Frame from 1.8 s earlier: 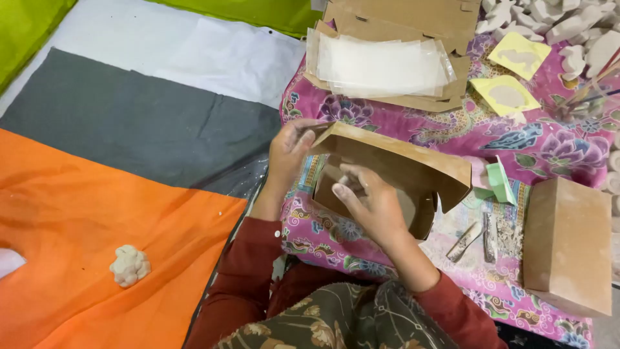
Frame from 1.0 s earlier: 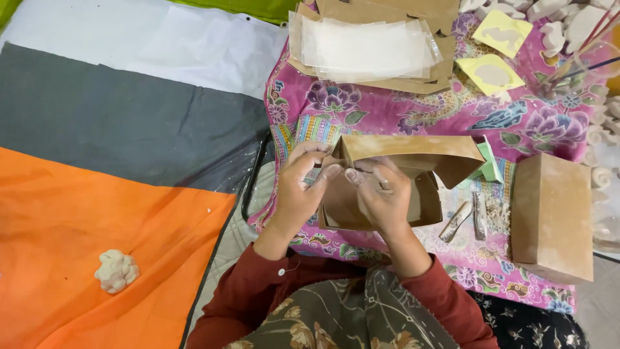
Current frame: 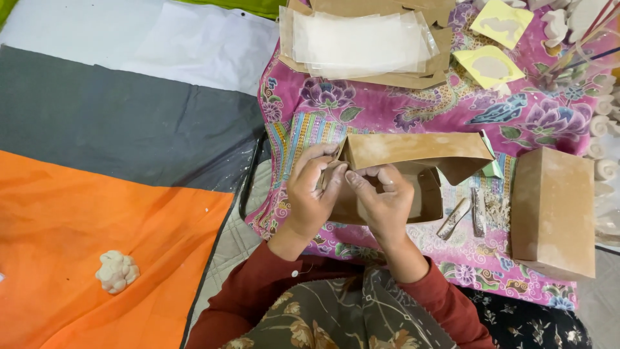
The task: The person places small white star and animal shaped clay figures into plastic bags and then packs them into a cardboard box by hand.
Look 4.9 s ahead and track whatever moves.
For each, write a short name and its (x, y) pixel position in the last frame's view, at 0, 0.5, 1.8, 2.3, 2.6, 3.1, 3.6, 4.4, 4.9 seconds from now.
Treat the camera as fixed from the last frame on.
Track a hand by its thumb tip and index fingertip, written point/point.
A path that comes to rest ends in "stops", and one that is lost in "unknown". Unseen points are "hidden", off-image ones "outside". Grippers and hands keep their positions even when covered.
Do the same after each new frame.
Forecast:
brown cardboard box with hinged lid: (407, 177) (408, 181) (411, 184) (410, 190) (411, 191) (401, 185) (381, 160) (382, 150) (383, 140)
left hand: (344, 162)/(338, 167) (339, 164)/(343, 170) (339, 166)/(342, 161) (347, 171)/(337, 148) (336, 160)/(343, 139) (328, 155)/(335, 128) (340, 139)/(331, 119) (331, 116)/(319, 107) (342, 119)/(328, 104)
right hand: (349, 174)/(356, 175) (347, 184)/(361, 182) (353, 179)/(356, 171) (341, 178)/(348, 169) (379, 238)/(377, 234) (463, 189)/(481, 174) (431, 177)/(443, 151) (451, 127)/(453, 126) (443, 125)/(465, 115)

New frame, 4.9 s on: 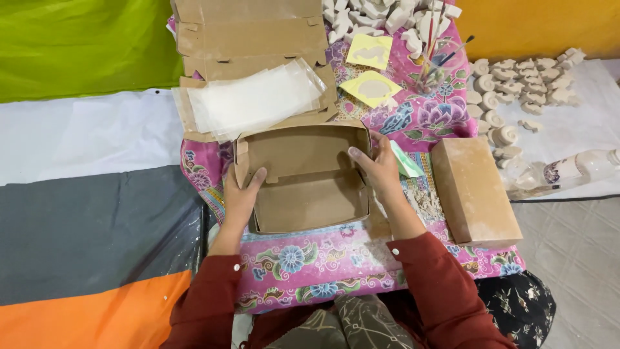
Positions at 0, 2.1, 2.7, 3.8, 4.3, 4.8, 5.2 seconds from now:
white clay star: hidden hidden (359, 279) (326, 270) (326, 263) (326, 260) (326, 257)
left hand: (264, 168)/(249, 158) (331, 236)/(335, 232) (353, 261)/(354, 247) (318, 258)/(333, 250) (316, 254)/(334, 247) unknown
right hand: (352, 148)/(370, 132) (511, 171)/(526, 124) (371, 282)/(357, 268) (384, 34)/(402, 31) outside outside outside

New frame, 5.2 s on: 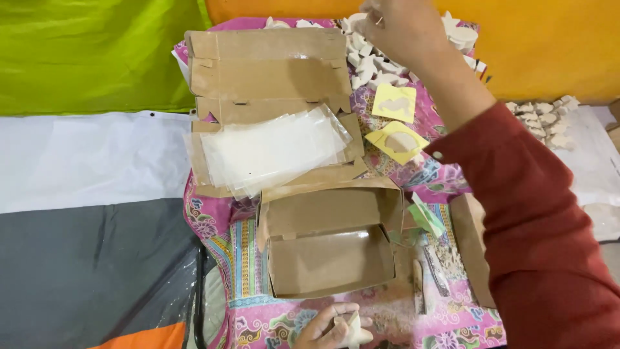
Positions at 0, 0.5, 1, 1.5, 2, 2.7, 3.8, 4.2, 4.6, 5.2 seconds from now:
white clay star: (355, 332) (374, 333) (406, 321) (408, 289) (418, 299) (433, 307) (440, 308) (436, 306) (433, 298) (435, 287)
slim metal nail clipper: (418, 287) (418, 287) (413, 275) (443, 297) (427, 297) (442, 306) (450, 305) (446, 302) (443, 291) (431, 296)
left hand: (345, 324)/(357, 309) (366, 324)/(375, 310) (399, 324)/(396, 300) (396, 287)/(401, 275) (407, 294)/(412, 288) (417, 296)/(423, 297) (428, 299)/(435, 303) (436, 312)/(433, 298) (430, 301)/(430, 275) (427, 298)/(427, 265)
right hand: (360, 25)/(369, 22) (455, 264)/(455, 258) (408, 290)/(418, 269) (444, 306)/(444, 295) (434, 305)/(440, 301) (452, 313)/(454, 311) (457, 316)/(461, 308) (452, 311)/(456, 303) (446, 302)/(453, 294) (430, 306)/(440, 306)

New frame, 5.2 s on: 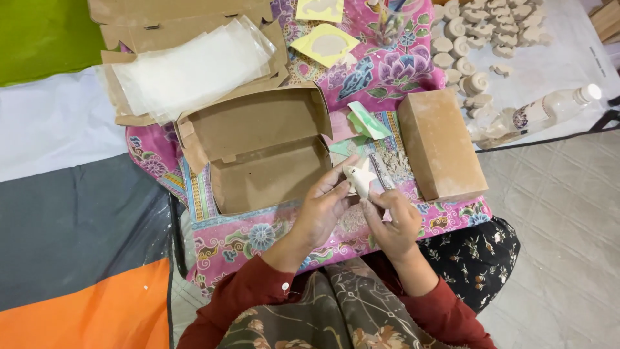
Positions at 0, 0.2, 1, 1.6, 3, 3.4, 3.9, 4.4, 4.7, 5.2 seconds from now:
white clay star: (360, 175) (363, 180) (362, 191) (379, 189) (374, 188) (380, 188) (381, 190) (377, 186) (374, 186) (365, 179)
slim metal nail clipper: (361, 187) (372, 181) (366, 180) (390, 185) (376, 173) (391, 179) (387, 180) (385, 178) (378, 174) (384, 172)
left hand: (351, 185)/(354, 158) (356, 188)/(359, 159) (356, 199)/(339, 151) (373, 198)/(359, 152) (367, 195)/(371, 174) (374, 193)/(379, 170) (370, 199)/(374, 176) (367, 195)/(372, 174) (366, 197)/(371, 175) (358, 194)/(360, 168)
right hand: (363, 198)/(372, 195) (373, 193)/(380, 190) (377, 191)/(377, 182) (396, 198)/(398, 191) (381, 192)/(385, 181) (394, 198)/(401, 190) (396, 199)/(401, 186) (392, 200)/(396, 186) (389, 188)/(391, 175) (391, 186)/(394, 175)

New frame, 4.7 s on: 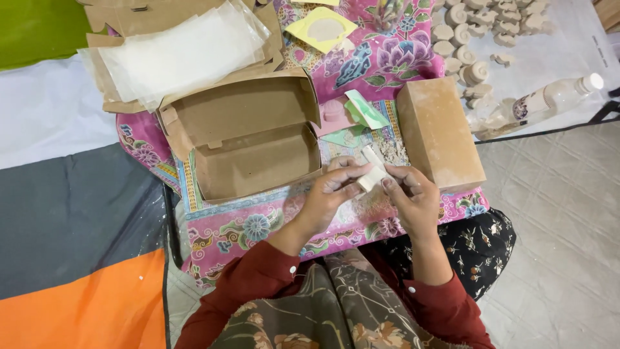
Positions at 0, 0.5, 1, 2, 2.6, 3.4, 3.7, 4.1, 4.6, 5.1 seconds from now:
white clay star: (371, 176) (363, 170) (359, 170) (356, 174) (354, 170) (356, 167) (353, 169) (352, 169) (353, 177) (349, 176)
slim metal nail clipper: (376, 165) (382, 163) (391, 164) (371, 169) (370, 176) (370, 167) (373, 165) (368, 166) (371, 164) (376, 167)
left hand: (363, 188)/(368, 165) (354, 185)/(357, 159) (347, 181)/(352, 153) (361, 190)/(342, 168) (358, 185)/(340, 168) (361, 183)/(342, 166) (359, 184)/(340, 167) (358, 186)/(338, 170) (357, 190)/(337, 175) (354, 188)/(335, 174)
right hand: (386, 180)/(389, 166) (389, 177)/(392, 165) (394, 181)/(400, 170) (375, 185)/(379, 173) (375, 188)/(377, 174) (377, 183)/(380, 171) stops

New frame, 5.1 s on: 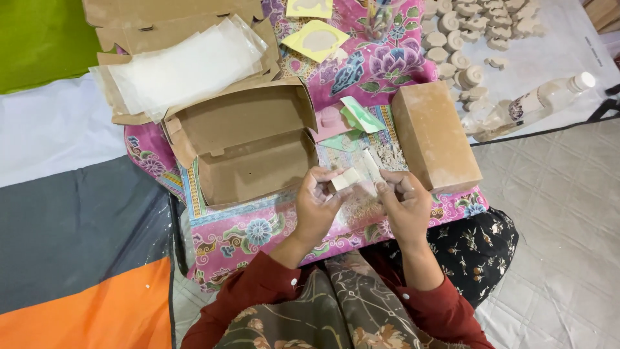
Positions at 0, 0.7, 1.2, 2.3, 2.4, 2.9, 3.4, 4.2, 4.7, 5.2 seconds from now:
white clay star: (347, 179) (349, 180) (344, 171) (336, 172) (336, 172) (346, 180) (342, 179) (345, 179) (338, 179) (344, 170)
slim metal nail clipper: (373, 170) (374, 164) (353, 176) (351, 183) (352, 183) (347, 182) (348, 182) (359, 179) (356, 187) (357, 177)
left hand: (352, 191)/(333, 178) (353, 193)/(333, 178) (338, 178)/(334, 173) (332, 175)/(331, 173) (332, 175)/(331, 173) (341, 183)/(341, 182) (340, 187)/(337, 176) (344, 185)/(338, 179) (337, 185)/(333, 179) (338, 177)/(335, 169)
right hand: (379, 184)/(380, 172) (381, 176)/(381, 165) (362, 182)/(363, 178) (365, 191)/(363, 188) (367, 191)/(364, 188) (363, 186)/(360, 186) (363, 188)/(360, 188) (370, 185)/(369, 182) (368, 191)/(366, 189) (369, 185)/(369, 181)

